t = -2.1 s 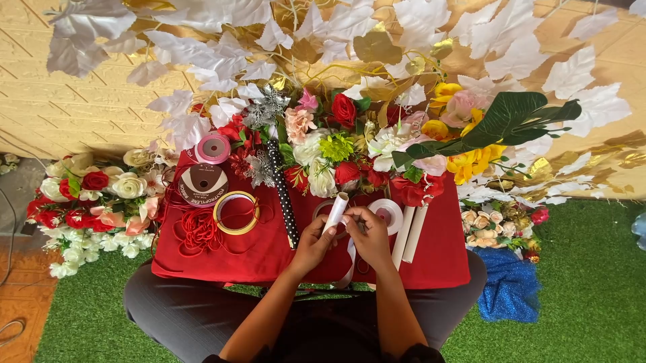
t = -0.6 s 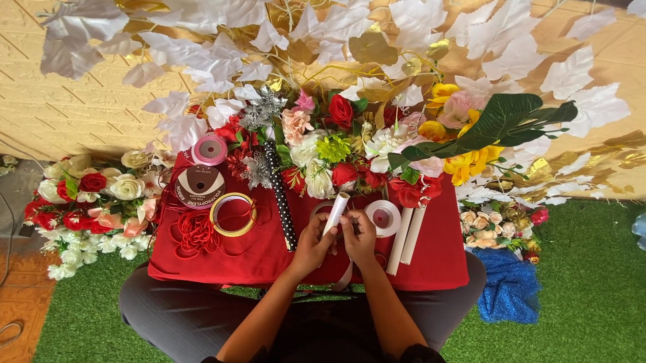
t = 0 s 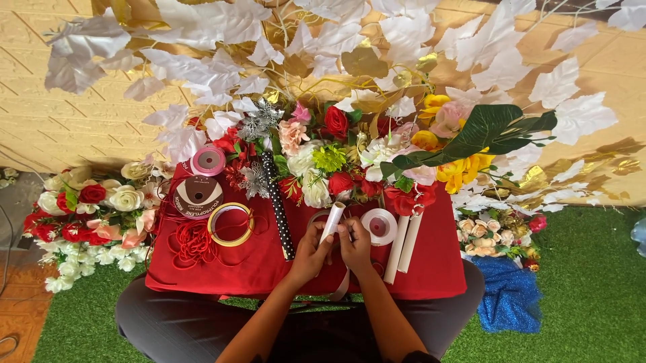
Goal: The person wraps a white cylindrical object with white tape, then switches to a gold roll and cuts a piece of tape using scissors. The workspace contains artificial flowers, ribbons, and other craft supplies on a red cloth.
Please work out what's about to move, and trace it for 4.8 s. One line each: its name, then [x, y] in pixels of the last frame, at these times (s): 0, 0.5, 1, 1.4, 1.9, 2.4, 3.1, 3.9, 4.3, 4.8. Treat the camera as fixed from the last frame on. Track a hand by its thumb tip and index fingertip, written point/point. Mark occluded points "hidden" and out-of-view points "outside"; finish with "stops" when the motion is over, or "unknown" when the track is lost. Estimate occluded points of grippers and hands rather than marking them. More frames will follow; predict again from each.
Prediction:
white ribbon strip: [345, 280] [345, 280] [345, 280] [345, 279] [345, 277] [346, 278] [343, 271] [344, 271] [343, 267] [344, 265]

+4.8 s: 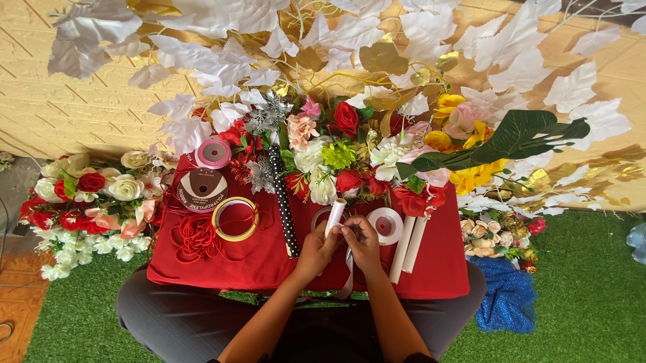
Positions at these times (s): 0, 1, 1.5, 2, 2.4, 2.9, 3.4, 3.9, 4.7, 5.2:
left hand: [335, 224]/[338, 236] [334, 225]/[340, 236] [331, 230]/[341, 236] [339, 234]/[340, 231] [334, 229]/[338, 229] [342, 237]/[336, 222] [336, 234]/[332, 223] [340, 237]/[334, 222] [333, 233]/[335, 215] [342, 239]/[330, 224]

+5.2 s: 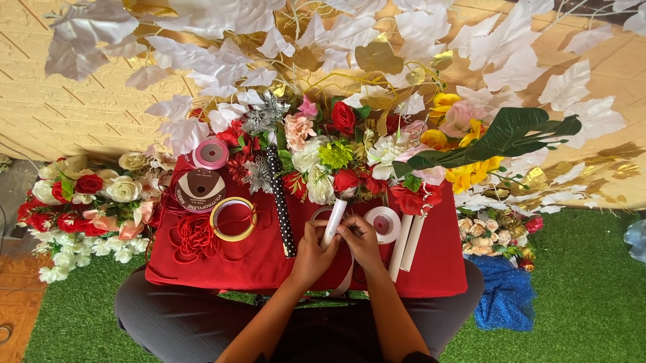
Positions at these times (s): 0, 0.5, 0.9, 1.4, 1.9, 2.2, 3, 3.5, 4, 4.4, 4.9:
white ribbon strip: [351, 268] [351, 268] [351, 268] [351, 266] [351, 260] [351, 258] [349, 258] [349, 254] stops
left hand: [340, 238]/[327, 224] [338, 235]/[328, 227] [337, 235]/[327, 228] [338, 235]/[331, 223] [333, 229]/[331, 218] [333, 231]/[331, 220] [326, 230]/[336, 221] [327, 231]/[323, 216] [325, 230]/[323, 221] [323, 230]/[325, 221] [335, 235]/[328, 219]

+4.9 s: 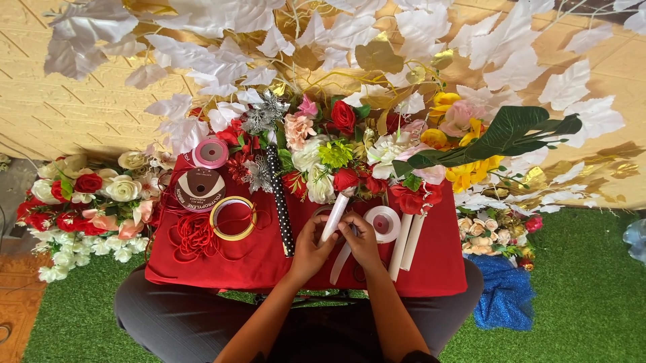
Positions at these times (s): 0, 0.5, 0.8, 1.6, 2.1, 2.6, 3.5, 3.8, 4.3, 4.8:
white cylindrical tube: [333, 219] [333, 217] [330, 217] [331, 218] [322, 215] [318, 214] [325, 215] [327, 215] [327, 216] [328, 222]
white ribbon strip: [345, 252] [346, 252] [346, 252] [346, 254] [353, 230] [340, 236] [352, 233] [352, 234] [351, 234] [347, 245]
left hand: [335, 234]/[328, 218] [332, 231]/[328, 216] [329, 229]/[328, 216] [329, 228]/[324, 220] [321, 223]/[319, 215] [318, 223]/[315, 214] [323, 226]/[320, 216] [327, 226]/[323, 217] [327, 226]/[323, 217] [332, 235]/[326, 219]
right hand: [339, 221]/[338, 229] [340, 221]/[339, 230] [341, 221]/[340, 231] [339, 223]/[338, 236] [348, 224]/[342, 212] [336, 227]/[335, 234] [339, 227]/[343, 230] [344, 227]/[346, 230] [346, 225]/[349, 228] [338, 224]/[341, 227]

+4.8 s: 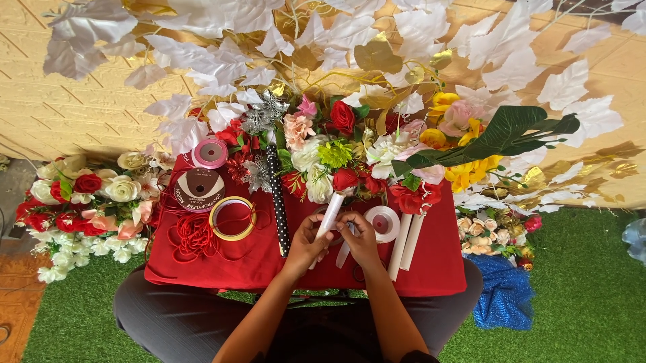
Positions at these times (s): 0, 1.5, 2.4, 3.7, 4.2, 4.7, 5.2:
left hand: [331, 234]/[325, 219] [323, 227]/[332, 219] [319, 228]/[313, 206] [324, 233]/[328, 226] [333, 239]/[331, 218] [331, 238]/[328, 217] [328, 237]/[326, 215]

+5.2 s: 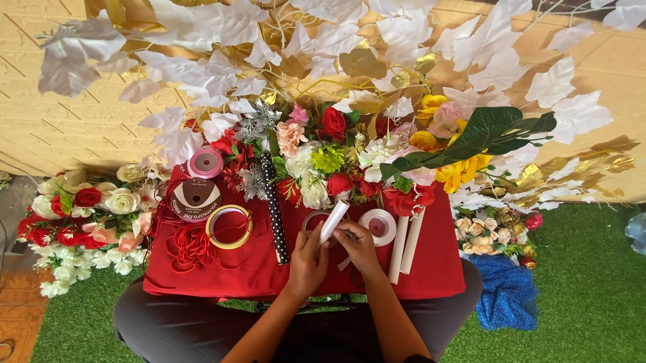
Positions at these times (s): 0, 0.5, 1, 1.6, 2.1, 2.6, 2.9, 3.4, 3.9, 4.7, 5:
white cylindrical tube: [332, 224] [325, 222] [318, 216] [319, 217] [314, 217] [312, 216] [312, 217] [299, 212] [301, 211] [307, 212] [307, 212]
white ribbon strip: [344, 262] [342, 238] [336, 233] [329, 234] [331, 232] [330, 230] [331, 230] [332, 229] [331, 217] stops
left hand: [325, 243]/[323, 221] [322, 241]/[316, 224] [316, 237]/[317, 230] [318, 238]/[320, 230] [312, 237]/[300, 225] [306, 236]/[304, 230] [316, 238]/[308, 232] [301, 232]/[300, 227] [303, 232]/[302, 225] [308, 233]/[308, 226] [309, 233]/[309, 226]
right hand: [334, 230]/[330, 232] [334, 230]/[332, 236] [347, 225]/[339, 232] [328, 238]/[328, 236] [338, 230]/[339, 238] [339, 227]/[341, 237] [341, 226]/[344, 236] [346, 229]/[348, 233] [358, 225]/[355, 223] [352, 227]/[347, 229] [351, 227]/[346, 230]

